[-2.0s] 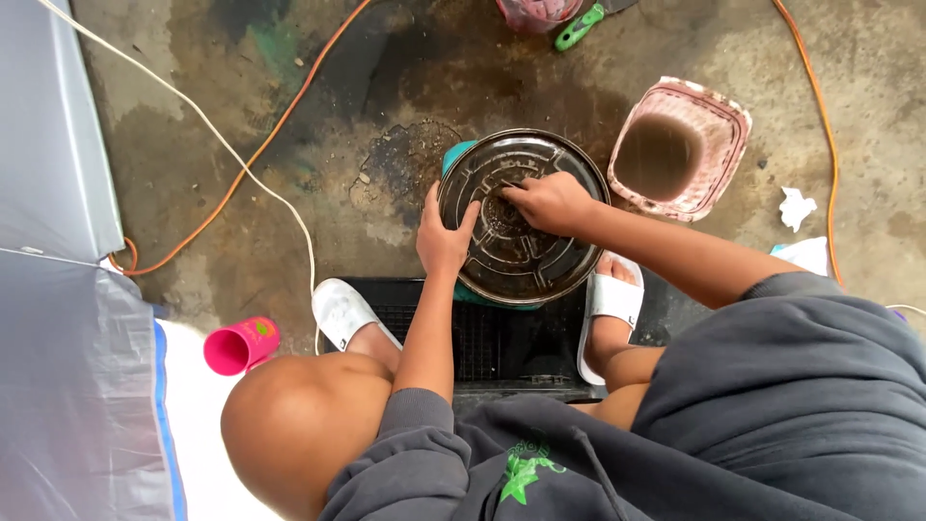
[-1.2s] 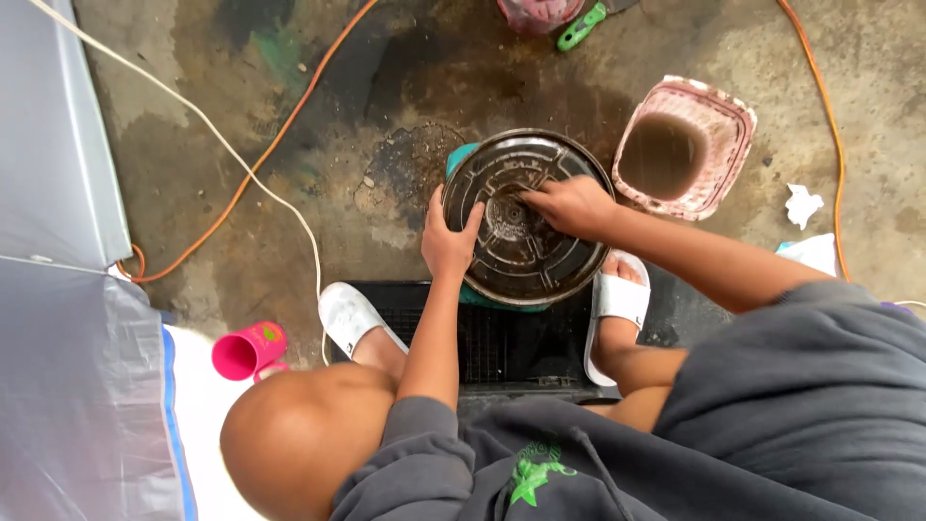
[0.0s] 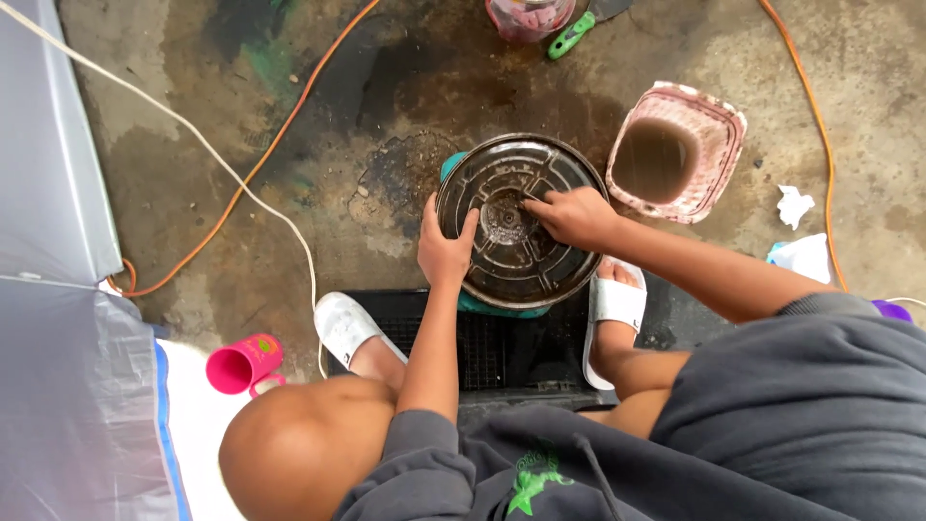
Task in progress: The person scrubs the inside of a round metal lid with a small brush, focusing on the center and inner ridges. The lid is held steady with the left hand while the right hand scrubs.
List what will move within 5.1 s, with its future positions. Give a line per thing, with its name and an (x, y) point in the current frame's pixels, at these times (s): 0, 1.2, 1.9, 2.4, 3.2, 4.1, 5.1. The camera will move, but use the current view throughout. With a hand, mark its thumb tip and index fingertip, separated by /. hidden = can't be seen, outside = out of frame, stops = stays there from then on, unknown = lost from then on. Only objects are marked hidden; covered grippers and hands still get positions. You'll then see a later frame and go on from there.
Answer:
small dark scrubbing brush: (528, 198) (516, 192) (513, 185) (531, 187) (519, 176) (506, 179) (509, 195)
left hand: (476, 208)/(433, 192) (477, 207)/(434, 193) (473, 200)/(432, 185) (469, 199)/(429, 181) (470, 196)/(427, 179) (462, 194)/(418, 177) (469, 207)/(427, 192)
right hand: (538, 213)/(530, 203) (530, 208)/(524, 200) (530, 202)/(518, 191) (545, 199)/(530, 189) (531, 197)/(524, 191) (521, 196)/(507, 189) (525, 211)/(507, 199)

